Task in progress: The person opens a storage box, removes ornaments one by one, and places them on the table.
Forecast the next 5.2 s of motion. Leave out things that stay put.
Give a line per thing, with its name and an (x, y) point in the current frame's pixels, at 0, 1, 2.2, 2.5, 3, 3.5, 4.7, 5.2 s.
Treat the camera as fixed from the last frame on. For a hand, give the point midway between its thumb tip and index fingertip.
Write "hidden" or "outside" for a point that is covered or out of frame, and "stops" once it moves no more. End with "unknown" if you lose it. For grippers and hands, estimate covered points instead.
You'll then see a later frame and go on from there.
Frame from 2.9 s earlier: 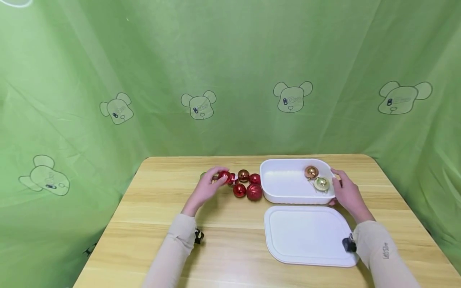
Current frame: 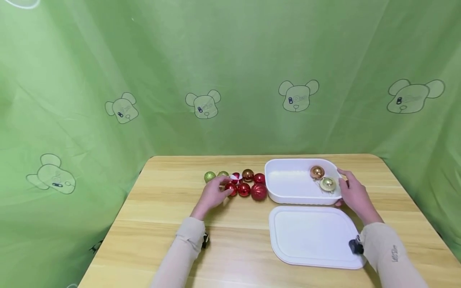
shiny copper ball ornament: (317, 172) (317, 172) (318, 175) (313, 178) (312, 176) (305, 168) (263, 166) (241, 169)
left hand: (244, 184) (293, 178) (330, 176) (326, 179) (327, 178) (321, 169) (277, 166) (256, 171)

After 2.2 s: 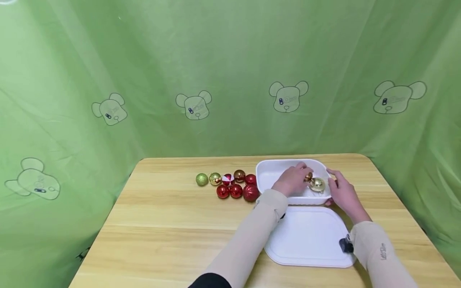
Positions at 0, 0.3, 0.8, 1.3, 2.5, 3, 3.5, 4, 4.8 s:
shiny copper ball ornament: (308, 175) (304, 178) (303, 176) (296, 168) (254, 166) (233, 170) (214, 177) (207, 182) (205, 187)
left hand: (320, 176) (317, 179) (318, 178) (311, 169) (269, 167) (248, 172) (229, 178) (222, 181) (222, 187)

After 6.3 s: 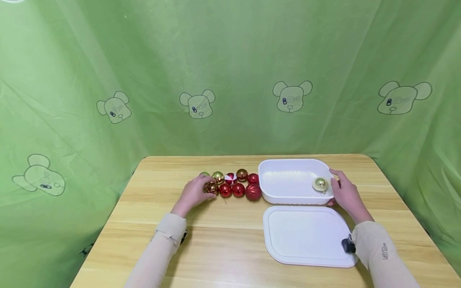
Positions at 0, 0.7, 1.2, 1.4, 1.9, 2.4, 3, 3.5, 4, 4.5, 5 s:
pale gold ball ornament: (320, 184) (320, 184) (320, 184) (320, 184) (320, 184) (320, 184) (320, 189) (319, 188) (312, 183) (299, 177) (282, 175)
left hand: (227, 188) (232, 183) (264, 174) (284, 172) (321, 179) (328, 182) (334, 190) (331, 187) (324, 182) (310, 177) (294, 174)

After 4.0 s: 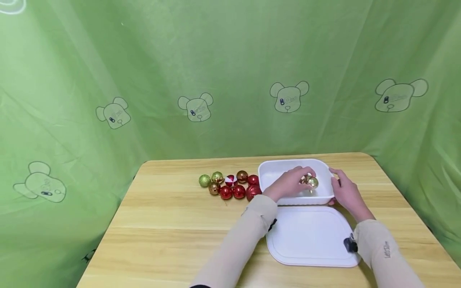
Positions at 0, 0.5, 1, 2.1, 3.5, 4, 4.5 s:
pale gold ball ornament: (312, 182) (299, 177) (282, 175) (243, 173) (201, 186) stops
left hand: (324, 182) (310, 177) (294, 175) (256, 173) (214, 183) (214, 185) (213, 187)

